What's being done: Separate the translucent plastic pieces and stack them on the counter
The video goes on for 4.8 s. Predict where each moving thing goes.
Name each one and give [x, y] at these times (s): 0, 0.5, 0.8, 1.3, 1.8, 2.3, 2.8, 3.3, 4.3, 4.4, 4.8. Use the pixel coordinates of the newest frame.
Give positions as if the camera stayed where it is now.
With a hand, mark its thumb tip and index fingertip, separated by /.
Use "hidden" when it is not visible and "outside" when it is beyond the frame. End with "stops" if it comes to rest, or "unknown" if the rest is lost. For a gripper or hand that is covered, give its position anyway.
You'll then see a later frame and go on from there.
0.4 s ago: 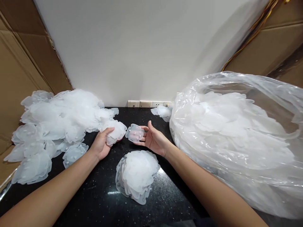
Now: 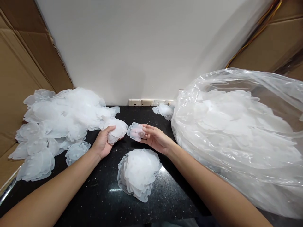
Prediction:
small bunch of translucent plastic pieces: [116, 131] [116, 131] [116, 131] [117, 131] [117, 131] [122, 133] [117, 132] [117, 132] [117, 132] [117, 132] [121, 134]
translucent plastic piece: [136, 132] [137, 135] [138, 135] [138, 135] [138, 142] hidden hidden hidden hidden hidden hidden
translucent plastic piece: hidden hidden hidden hidden hidden [132, 134] [133, 131] [134, 130] [136, 139] [139, 140] hidden
left hand: [116, 127]/[117, 122] [116, 127]/[117, 122] [116, 127]/[117, 123] [116, 127]/[117, 123] [118, 128]/[119, 123] [125, 132]/[124, 123] [121, 128]/[122, 125] [121, 129]/[122, 125] [121, 129]/[122, 125] [121, 129]/[122, 125] [124, 131]/[126, 128]
right hand: [142, 127]/[140, 128] [142, 136]/[148, 136] [144, 137]/[145, 133] [143, 138]/[145, 130] [142, 139]/[137, 125] [135, 135]/[137, 130] [140, 128]/[140, 130] [140, 130]/[142, 130] [143, 133]/[144, 130] [142, 133]/[143, 130] [133, 136]/[135, 130]

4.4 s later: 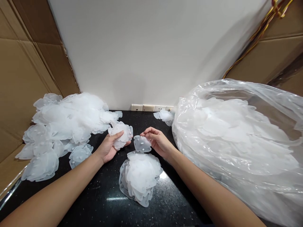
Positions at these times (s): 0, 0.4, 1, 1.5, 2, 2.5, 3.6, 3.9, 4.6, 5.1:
translucent plastic piece: hidden hidden [139, 135] [141, 137] [141, 137] [146, 151] hidden hidden hidden hidden
translucent plastic piece: hidden hidden hidden hidden hidden hidden [142, 129] [142, 129] [151, 143] hidden
left hand: [125, 132]/[126, 128] [128, 134]/[130, 131] [122, 129]/[127, 130] [123, 130]/[124, 127] [120, 129]/[123, 126] [121, 129]/[122, 127] [119, 129]/[123, 129] [119, 129]/[123, 129] stops
right hand: [145, 136]/[146, 134] [136, 140]/[138, 134] [145, 131]/[146, 133] [146, 135]/[147, 128] [146, 135]/[147, 128] [148, 129]/[147, 128] [151, 122]/[145, 128] [150, 123]/[143, 128] [146, 134]/[152, 137] [138, 143]/[130, 139]

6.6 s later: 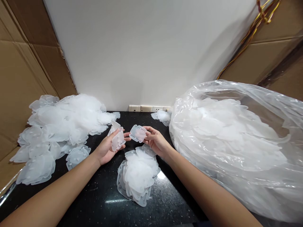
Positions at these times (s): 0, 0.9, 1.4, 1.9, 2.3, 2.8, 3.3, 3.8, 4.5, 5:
small bunch of translucent plastic pieces: [117, 138] [118, 139] [119, 136] [119, 139] [120, 138] [117, 135] [118, 138] [118, 137] [120, 135] [124, 137]
translucent plastic piece: [138, 133] [142, 140] [145, 149] [145, 149] [145, 149] [145, 149] [145, 149] [145, 149] hidden hidden
translucent plastic piece: hidden hidden hidden [137, 131] [137, 131] [139, 136] [138, 134] [138, 135] [140, 137] [139, 146]
left hand: [120, 129]/[124, 130] [121, 130]/[125, 131] [125, 135]/[127, 131] [127, 135]/[126, 131] [119, 134]/[122, 130] [118, 135]/[119, 129] [120, 132]/[119, 129] [118, 138]/[117, 127] [122, 134]/[118, 128] [127, 135]/[123, 130]
right hand: [144, 138]/[143, 129] [142, 136]/[148, 137] [146, 135]/[143, 136] [141, 132]/[142, 132] [143, 131]/[144, 131] [145, 131]/[147, 134] [143, 133]/[146, 129] [144, 133]/[146, 128] [146, 134]/[146, 129] [139, 141]/[134, 127]

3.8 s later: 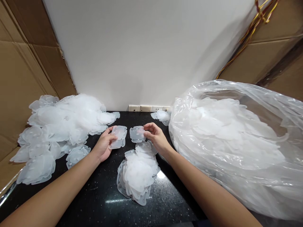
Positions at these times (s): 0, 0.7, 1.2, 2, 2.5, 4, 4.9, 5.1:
small bunch of translucent plastic pieces: [118, 137] [119, 135] [123, 137] [120, 146] [121, 145] hidden hidden hidden
translucent plastic piece: [138, 134] [139, 136] [139, 145] [140, 145] [142, 147] hidden hidden hidden
translucent plastic piece: hidden [122, 130] [128, 132] [130, 133] [133, 132] [128, 137] [129, 139] [128, 139]
left hand: [118, 138]/[117, 127] [122, 134]/[118, 128] [127, 134]/[123, 129] [121, 142]/[126, 129] [119, 145]/[126, 130] [126, 136]/[121, 122] [126, 139]/[123, 123] [126, 139]/[125, 125]
right hand: [143, 133]/[145, 128] [145, 134]/[146, 129] [139, 140]/[133, 127] [141, 138]/[134, 132] [140, 136]/[138, 129] [139, 143]/[132, 131] [138, 142]/[133, 136] [137, 140]/[135, 138]

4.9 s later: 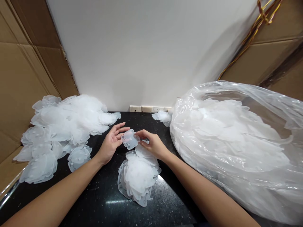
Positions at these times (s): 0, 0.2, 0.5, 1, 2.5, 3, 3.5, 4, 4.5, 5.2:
large clear bag of plastic pieces: [235, 146] [235, 146] [235, 146] [235, 146] [234, 140] [230, 143] [248, 139] stops
translucent plastic piece: [130, 139] [130, 139] [134, 138] [137, 144] hidden hidden hidden hidden hidden hidden
loose handful of translucent plastic pieces: hidden hidden hidden hidden hidden hidden [86, 127] [87, 128] [114, 135] [110, 131]
left hand: [127, 139]/[125, 124] [127, 139]/[126, 125] [127, 133]/[131, 132] [136, 173]/[139, 138] [194, 93]/[184, 83] [214, 103]/[219, 101] [92, 141]/[83, 116] [98, 130]/[100, 124] [112, 149]/[114, 128] [136, 138]/[138, 138]
right hand: [140, 142]/[134, 137] [138, 140]/[136, 139] [139, 134]/[140, 138] [143, 145]/[137, 142] [228, 97]/[223, 89] [198, 102]/[205, 93] [232, 101]/[221, 97] [126, 144]/[123, 141] [154, 146]/[145, 136] [147, 144]/[142, 139]

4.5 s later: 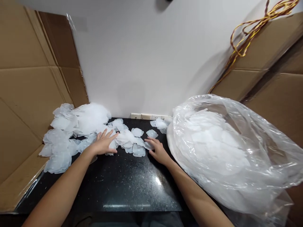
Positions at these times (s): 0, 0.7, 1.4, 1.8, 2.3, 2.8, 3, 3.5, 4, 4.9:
translucent plastic piece: hidden [139, 147] [137, 150] [133, 147] [134, 152] [135, 162] [135, 162] [136, 162] [137, 154] [138, 160]
translucent plastic piece: hidden hidden hidden [146, 144] [149, 143] [147, 145] [143, 146] [142, 147] [151, 148] [144, 155]
left hand: [116, 150]/[118, 133] [136, 142]/[138, 142] [135, 146]/[134, 145] [129, 142]/[128, 143] [136, 155]/[140, 148] [136, 143]/[136, 140] [137, 142]/[139, 143] [138, 157]/[137, 156] [138, 150]/[134, 152] [141, 146]/[143, 148]
right hand: [151, 150]/[144, 141] [145, 147]/[141, 143] [144, 151]/[145, 153] [150, 140]/[151, 143] [153, 139]/[152, 141] [152, 140]/[151, 142] [149, 142]/[147, 143] [147, 145]/[147, 146] [151, 143]/[156, 146] [145, 150]/[151, 154]

